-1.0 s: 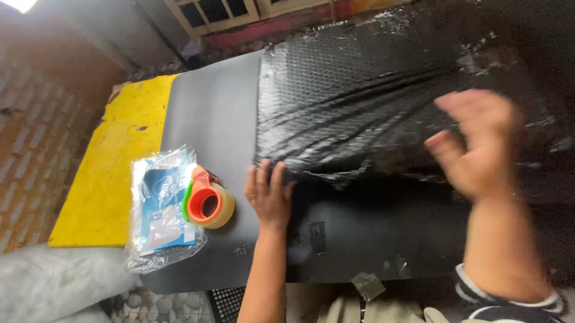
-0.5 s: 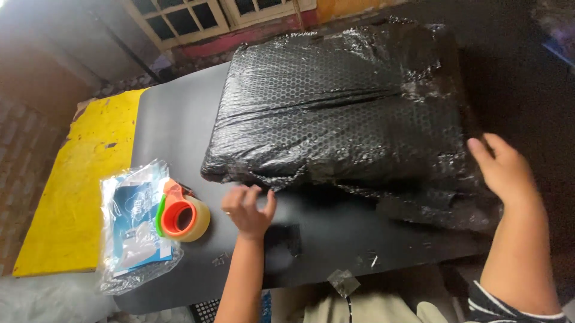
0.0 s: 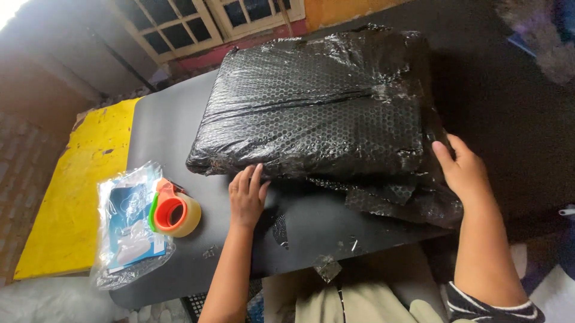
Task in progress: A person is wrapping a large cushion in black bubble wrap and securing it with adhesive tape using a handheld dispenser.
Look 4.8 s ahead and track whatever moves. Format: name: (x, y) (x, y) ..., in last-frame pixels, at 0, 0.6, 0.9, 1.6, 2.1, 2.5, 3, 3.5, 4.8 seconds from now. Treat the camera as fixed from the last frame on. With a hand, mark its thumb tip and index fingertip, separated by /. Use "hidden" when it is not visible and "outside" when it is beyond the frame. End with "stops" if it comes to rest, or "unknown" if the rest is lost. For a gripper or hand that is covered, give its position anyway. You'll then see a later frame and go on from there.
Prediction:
cushion wrapped in black bubble wrap: (314, 112) (320, 115) (313, 115) (322, 106) (322, 102) (320, 103) (323, 102) (323, 101) (323, 113)
left hand: (267, 181)/(260, 167) (304, 185)/(297, 176) (364, 203)/(386, 184) (377, 204)/(378, 195) (388, 206)/(388, 198) (368, 184)/(371, 176) (384, 163)/(385, 159) (379, 148)/(373, 140) (328, 282)/(319, 277)
right hand: (438, 145)/(442, 136) (463, 181)/(466, 175) (451, 205)/(469, 189) (411, 226)/(401, 186) (396, 184)/(388, 185) (413, 173)/(413, 173) (412, 153)/(411, 152) (411, 152)/(401, 153) (406, 155)/(378, 150)

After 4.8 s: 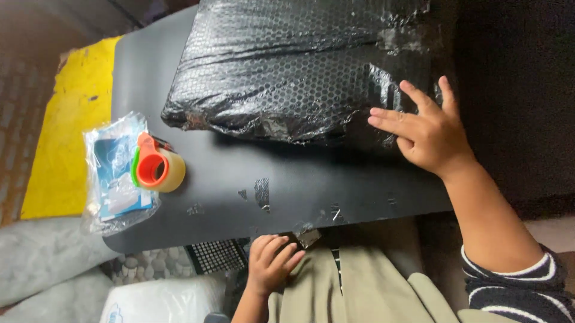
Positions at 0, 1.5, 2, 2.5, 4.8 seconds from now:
cushion wrapped in black bubble wrap: (310, 67) (308, 50) (308, 47) (307, 52) (313, 87)
piece of clear tape: (307, 238) (362, 114) hidden hidden hidden
left hand: (303, 252)/(293, 248) (365, 135)/(365, 134) (358, 135)/(354, 139) (352, 150)/(353, 136) (182, 180)/(174, 175)
right hand: (403, 125)/(371, 118) (405, 130)/(372, 119) (398, 128)/(368, 121) (409, 123)/(376, 101) outside

